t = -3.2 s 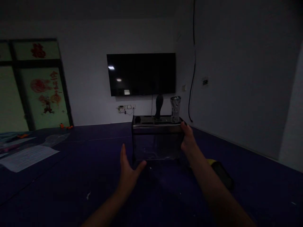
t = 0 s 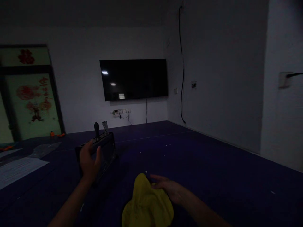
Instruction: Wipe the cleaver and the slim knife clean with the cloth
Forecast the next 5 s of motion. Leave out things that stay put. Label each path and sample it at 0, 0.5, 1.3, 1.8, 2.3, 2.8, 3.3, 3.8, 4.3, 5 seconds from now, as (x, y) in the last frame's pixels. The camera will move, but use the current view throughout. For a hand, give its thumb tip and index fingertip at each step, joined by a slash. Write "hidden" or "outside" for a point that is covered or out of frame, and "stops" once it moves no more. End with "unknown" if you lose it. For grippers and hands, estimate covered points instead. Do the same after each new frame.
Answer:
yellow and grey cloth: (147, 203) (147, 199) (154, 199) (159, 195) (159, 195) (158, 197) (160, 183) (153, 187) (153, 191) (154, 193)
steel cleaver: (106, 134) (107, 137) (107, 116) (137, 167) (149, 172) (144, 172) (138, 170) stops
left hand: (101, 147)/(93, 141) (110, 127)/(105, 127) (112, 94)/(109, 96) (146, 201)/(153, 195) (153, 216)/(159, 204) (154, 197)/(154, 211) (148, 194)/(148, 193) (147, 193)/(146, 194) (147, 192)/(146, 197) (146, 196)/(144, 199)
right hand: (153, 187)/(148, 177) (153, 173)/(147, 183) (156, 178)/(153, 185) (158, 168)/(152, 175) (155, 170)/(154, 171) (152, 172)/(150, 167) (161, 158)/(160, 165) (154, 186)/(145, 173) (156, 191)/(141, 174) (156, 192)/(139, 179)

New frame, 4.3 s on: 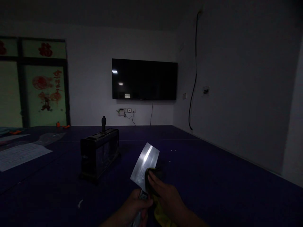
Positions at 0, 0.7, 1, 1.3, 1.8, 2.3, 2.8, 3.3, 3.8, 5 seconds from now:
yellow and grey cloth: (158, 199) (158, 201) (162, 196) (159, 197) (159, 197) (163, 194) (158, 197) (163, 187) (163, 187) (158, 187)
steel cleaver: (144, 173) (145, 174) (146, 175) (146, 174) (147, 175) (148, 175) (145, 175) (148, 178) stops
left hand: (153, 199)/(151, 205) (152, 203)/(148, 207) (154, 206)/(150, 206) (153, 206)/(150, 204) (154, 209)/(151, 206) (154, 211)/(150, 207) (151, 205)/(149, 203) (153, 214)/(152, 211) stops
right hand: (162, 200)/(146, 177) (162, 201)/(144, 183) (168, 194)/(150, 172) (164, 197)/(147, 178) (165, 198)/(147, 180) (169, 193)/(152, 170) (165, 201)/(145, 181) (168, 179)/(160, 161) (167, 181)/(158, 163) (162, 203)/(143, 185)

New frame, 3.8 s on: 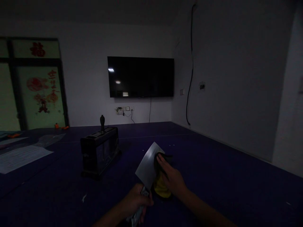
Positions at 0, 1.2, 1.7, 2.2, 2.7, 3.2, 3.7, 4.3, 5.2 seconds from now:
yellow and grey cloth: (162, 178) (157, 179) (158, 180) (159, 179) (160, 179) (166, 174) (162, 175) (169, 172) (163, 179)
steel cleaver: (148, 172) (149, 172) (150, 173) (150, 174) (151, 174) stops
left hand: (153, 204)/(152, 200) (152, 204)/(152, 201) (153, 206)/(153, 201) (154, 207)/(153, 201) (153, 208)/(153, 203) (152, 212)/(154, 207) (153, 210)/(154, 205) (152, 213)/(154, 210) (152, 211)/(154, 207)
right hand: (165, 173)/(157, 157) (161, 193)/(143, 178) (161, 191)/(144, 175) (164, 186)/(148, 167) (161, 184)/(149, 167) (164, 167)/(160, 155) (159, 180)/(150, 166) (166, 164)/(162, 154) (159, 196)/(142, 181)

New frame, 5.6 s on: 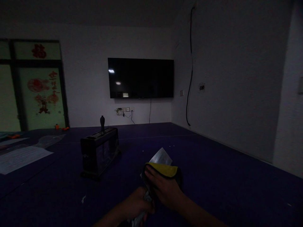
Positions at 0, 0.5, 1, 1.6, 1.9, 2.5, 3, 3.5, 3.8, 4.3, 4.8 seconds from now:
yellow and grey cloth: (163, 178) (164, 178) (167, 175) (166, 174) (170, 173) (167, 173) (172, 171) (168, 173) (169, 173) (173, 171) (170, 171)
left hand: (154, 214)/(153, 211) (154, 212)/(153, 212) (153, 215)/(155, 211) (154, 215)/(153, 211) (152, 216)/(151, 213) (152, 216)/(152, 214) (152, 218)/(151, 215) stops
right hand: (158, 188)/(145, 173) (156, 188)/(145, 172) (160, 180)/(150, 165) (160, 180)/(150, 166) (164, 171)/(156, 158) (160, 177)/(151, 164) (167, 165)/(162, 154) (161, 175)/(155, 161) (163, 171)/(158, 158) (167, 165)/(164, 154) (164, 170)/(158, 157)

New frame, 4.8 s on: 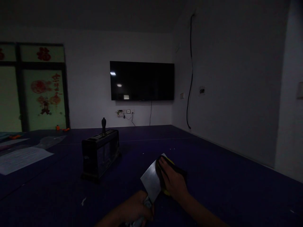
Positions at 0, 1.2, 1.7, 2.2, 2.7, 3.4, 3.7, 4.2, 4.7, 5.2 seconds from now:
yellow and grey cloth: (170, 175) (163, 181) (163, 182) (165, 182) (163, 183) (164, 182) (164, 183) (165, 182) (166, 182) (168, 181)
steel cleaver: (153, 182) (145, 174) (152, 179) (154, 180) (154, 179) (154, 180) (149, 177) (144, 173) (148, 175) (154, 180)
left hand: (151, 222)/(151, 217) (149, 200)/(149, 201) (151, 216)/(152, 211) (153, 219)/(152, 216) (153, 220)/(157, 208) (153, 218)/(153, 214) (152, 211)/(151, 211) (148, 200)/(149, 200) (151, 210)/(151, 209) (153, 221)/(153, 219)
right hand: (164, 173)/(159, 160) (159, 200)/(143, 188) (159, 199)/(143, 185) (157, 193)/(143, 177) (159, 202)/(140, 185) (156, 194)/(142, 178) (157, 196)/(142, 181) (161, 198)/(144, 184) (161, 194)/(146, 178) (161, 190)/(148, 172)

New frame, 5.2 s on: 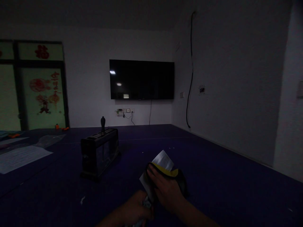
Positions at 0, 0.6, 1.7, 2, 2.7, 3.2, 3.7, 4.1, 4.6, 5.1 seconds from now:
yellow and grey cloth: (167, 180) (167, 178) (168, 178) (170, 177) stops
steel cleaver: (153, 179) (149, 176) (149, 176) (153, 179) (151, 177) (147, 175) (152, 179) (154, 181) (151, 178) (147, 175)
left hand: (152, 220)/(151, 217) (151, 210)/(150, 210) (150, 213)/(149, 210) (151, 223)/(151, 215) (152, 218)/(150, 213) (149, 210)/(149, 207) (151, 222)/(151, 214) (149, 223)/(150, 216) (151, 220)/(150, 212) (149, 211)/(149, 206)
right hand: (160, 189)/(147, 171) (160, 186)/(148, 169) (161, 182)/(151, 165) (162, 180)/(153, 164) (163, 179)/(154, 162) (164, 177)/(156, 162) (165, 176)/(158, 159) (166, 174)/(160, 157) (166, 173)/(160, 159) (166, 174)/(160, 160)

